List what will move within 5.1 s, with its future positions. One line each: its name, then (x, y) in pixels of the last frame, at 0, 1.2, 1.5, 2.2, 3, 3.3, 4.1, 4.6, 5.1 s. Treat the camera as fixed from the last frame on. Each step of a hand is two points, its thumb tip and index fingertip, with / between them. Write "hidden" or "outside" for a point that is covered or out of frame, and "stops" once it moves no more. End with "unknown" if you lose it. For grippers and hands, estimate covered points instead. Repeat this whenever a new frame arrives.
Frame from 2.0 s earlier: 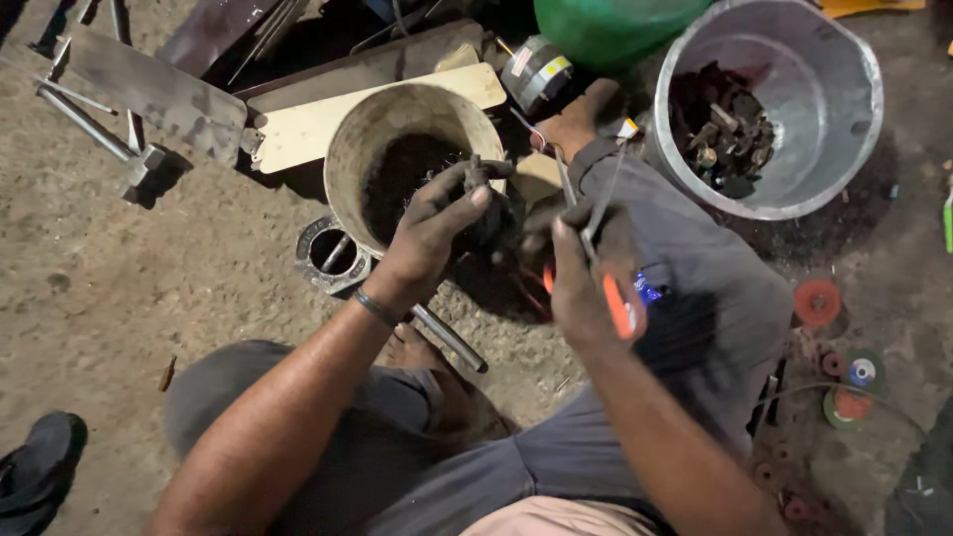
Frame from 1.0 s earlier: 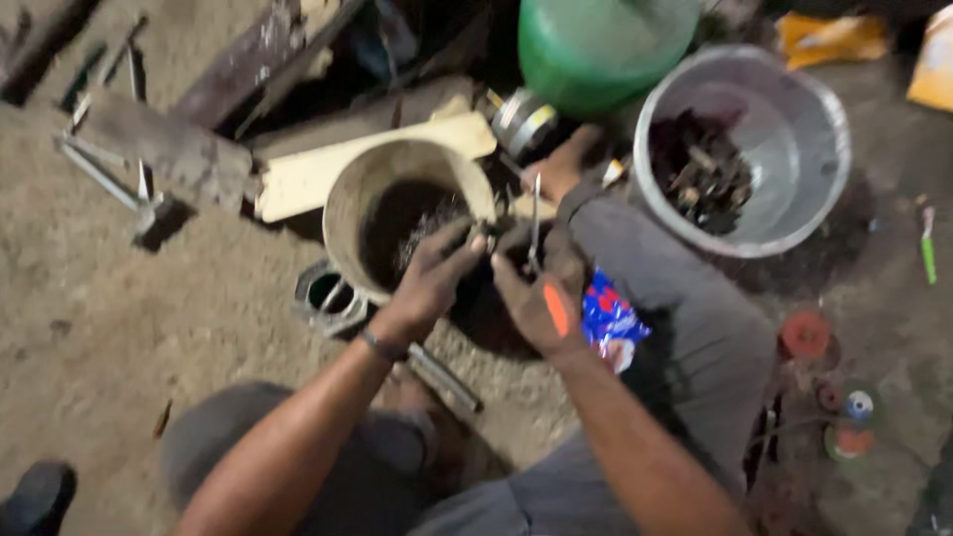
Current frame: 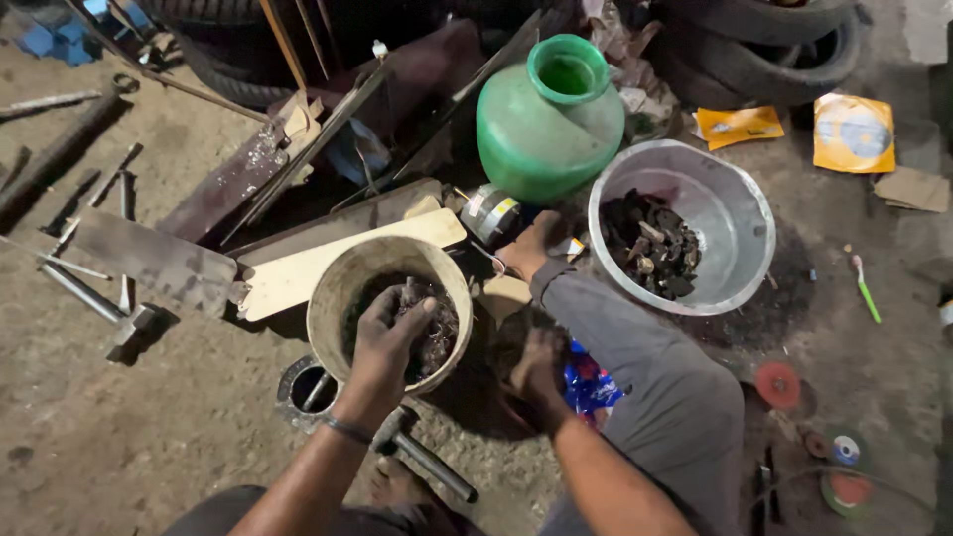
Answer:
small dark motor armature: (412, 310) (423, 322) (441, 326) (382, 281) (399, 290) (435, 302) (312, 264) (322, 272) (289, 293)
red-handled pliers: hidden (542, 343) (500, 359) (462, 383) (489, 378) (534, 339) (505, 365) (529, 341) (522, 444)
left hand: (429, 305)/(426, 289) (408, 290)/(435, 301) (423, 298)/(445, 307) (392, 257)/(378, 264) (428, 296)/(408, 259) (442, 313)/(441, 286) (335, 258)/(305, 248) (289, 265)/(309, 259) (280, 274)/(280, 263)
right hand: (523, 261)/(522, 273) (539, 372)/(533, 352) (500, 392)/(506, 388) (459, 410)/(476, 402) (489, 402)/(485, 395) (525, 345)/(521, 352) (512, 380)/(506, 394) (530, 352)/(524, 357) (493, 409)/(504, 403)

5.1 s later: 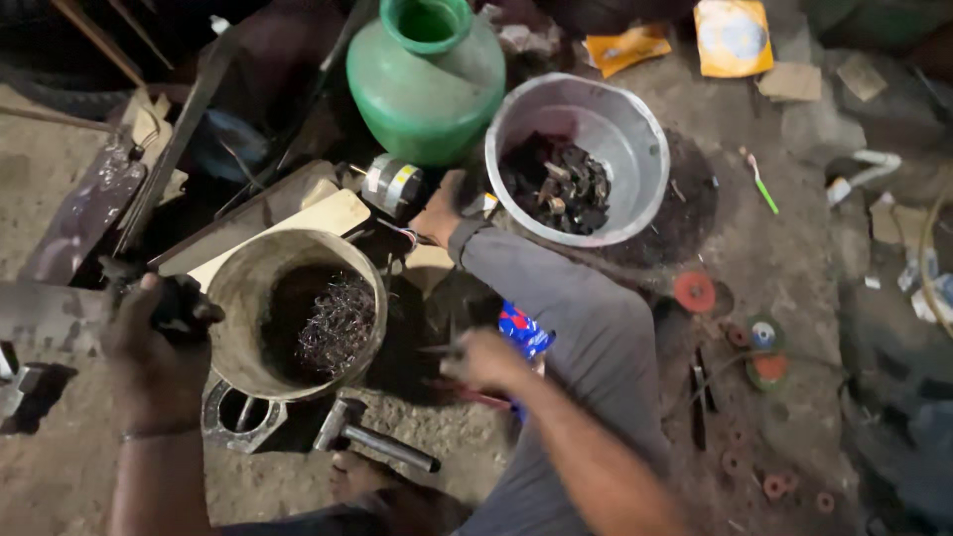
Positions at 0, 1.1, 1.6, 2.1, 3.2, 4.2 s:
small dark motor armature: (171, 302) (288, 275) (318, 301) (201, 312) (321, 312) (318, 363)
red-handled pliers: (476, 393) (508, 416) stops
left hand: (152, 284)/(150, 272) (313, 267)/(292, 243) (343, 289)/(344, 275) (188, 277)/(178, 279) (336, 315)/(335, 292) (348, 367)/(357, 360)
right hand: (446, 366)/(459, 357) (388, 330)/(376, 326) (482, 292)/(477, 274) (407, 355)/(400, 348) (449, 289)/(447, 286) (473, 255)/(481, 257)

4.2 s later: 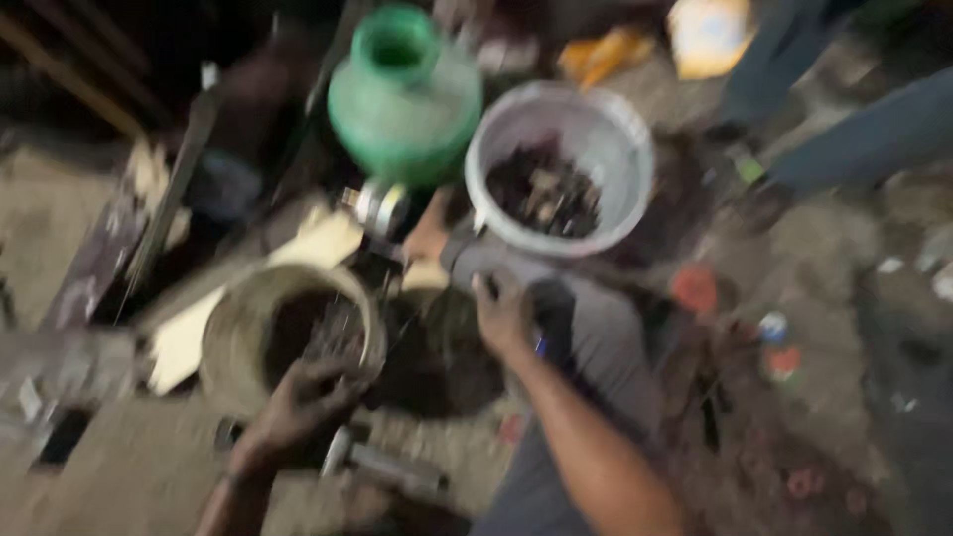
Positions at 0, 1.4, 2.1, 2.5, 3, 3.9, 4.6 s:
small dark motor armature: (331, 390) (359, 348) (366, 374) (375, 399) (365, 381) (378, 378) (385, 421)
left hand: (359, 392)/(367, 385) (370, 348)/(380, 324) (383, 371)/(389, 341) (393, 380)/(398, 378) (393, 376)/(390, 362) (398, 378)/(394, 359) (387, 379)/(397, 379)
right hand: (475, 279)/(484, 280) (397, 359)/(390, 350) (401, 376)/(408, 374) (391, 362)/(393, 361) (398, 354)/(411, 355) (397, 354)/(410, 360) (399, 376)/(412, 372)

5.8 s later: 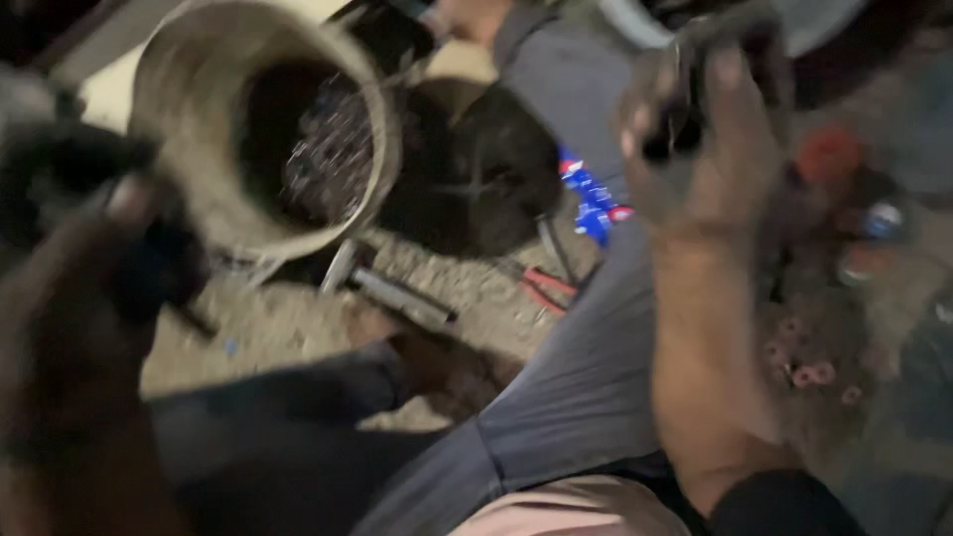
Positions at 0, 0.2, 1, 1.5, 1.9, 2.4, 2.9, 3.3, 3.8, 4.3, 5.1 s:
small dark motor armature: (134, 238) (196, 281) (236, 263) (248, 229) (265, 233) (248, 253) (334, 223) (312, 214) (312, 225) (328, 242) (312, 238)
left hand: (135, 193)/(171, 186) (211, 224)/(214, 225) (239, 230)/(238, 214) (254, 220)/(252, 199) (264, 223)/(265, 209) (251, 228)/(256, 205) (331, 259)/(291, 166) (323, 235)/(302, 185) (312, 221)/(312, 180) (329, 240)/(326, 206) (314, 230)/(297, 175)
right hand: (697, 65)/(678, 62) (492, 120)/(488, 119) (616, 91)/(582, 54) (350, 248)/(362, 226) (355, 246)/(365, 214) (325, 259)/(321, 250) (369, 252)/(373, 242) (362, 250)/(370, 226) (379, 274)/(370, 253) (366, 258)/(366, 242) (372, 264)/(387, 248)

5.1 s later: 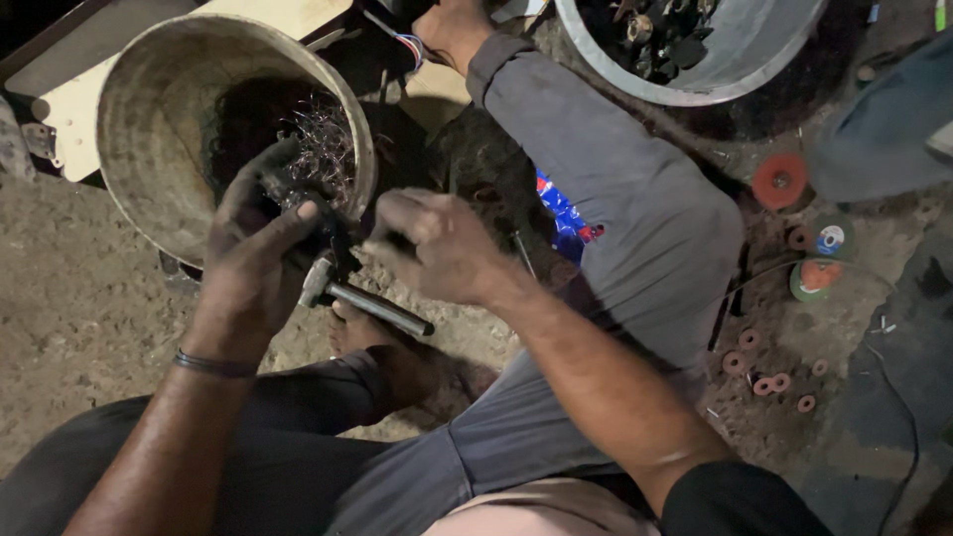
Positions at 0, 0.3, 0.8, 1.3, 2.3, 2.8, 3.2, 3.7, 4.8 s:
small dark motor armature: (310, 216) (316, 203) (310, 190) (328, 178) (331, 182) (328, 166) (327, 171) (324, 178) (333, 208)
left hand: (313, 208)/(295, 144) (309, 197)/(281, 124) (295, 223)/(279, 127) (336, 212)/(303, 138) (336, 197)/(300, 131) (315, 187)/(292, 137) (307, 194)/(285, 129) (296, 196)/(290, 133) (308, 193)/(330, 150)
right hand: (374, 247)/(391, 232) (383, 218)/(406, 207) (383, 216)/(396, 210) (376, 227)/(389, 196) (384, 203)/(389, 191) (355, 231)/(368, 236) (372, 229)/(386, 214) (384, 226)/(379, 217) (388, 245)/(401, 252)

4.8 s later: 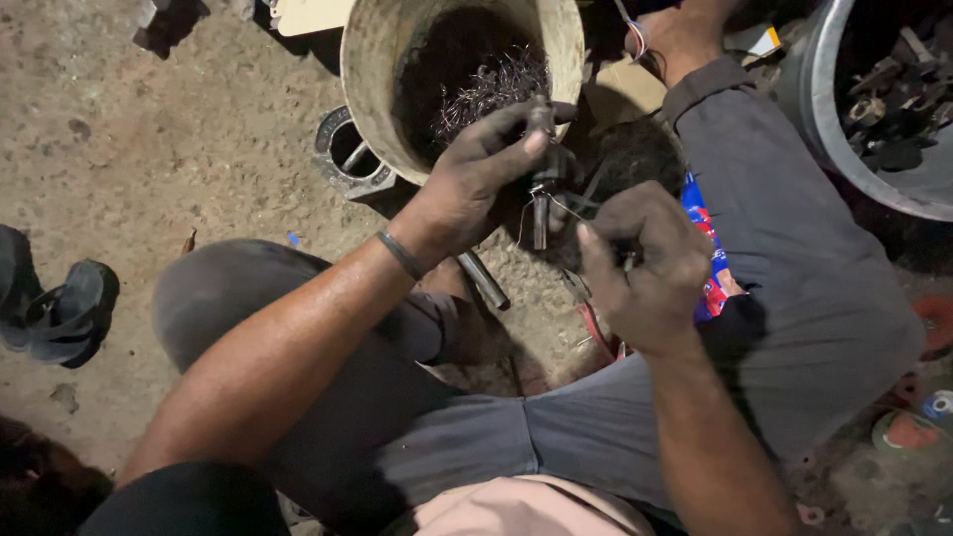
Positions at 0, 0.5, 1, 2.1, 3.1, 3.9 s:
small dark motor armature: (545, 164) (543, 154) (543, 148) (550, 155) (538, 124) (519, 90)
left hand: (541, 140)/(564, 110) (533, 138)/(545, 101) (534, 131)/(537, 108) (557, 168)/(544, 71) (556, 165)/(533, 66) (540, 122)/(508, 40)
right hand: (590, 219)/(607, 232) (624, 189)/(638, 180) (568, 217)/(588, 196) (595, 204)/(584, 190) (612, 188)/(609, 165) (582, 194)/(593, 183)

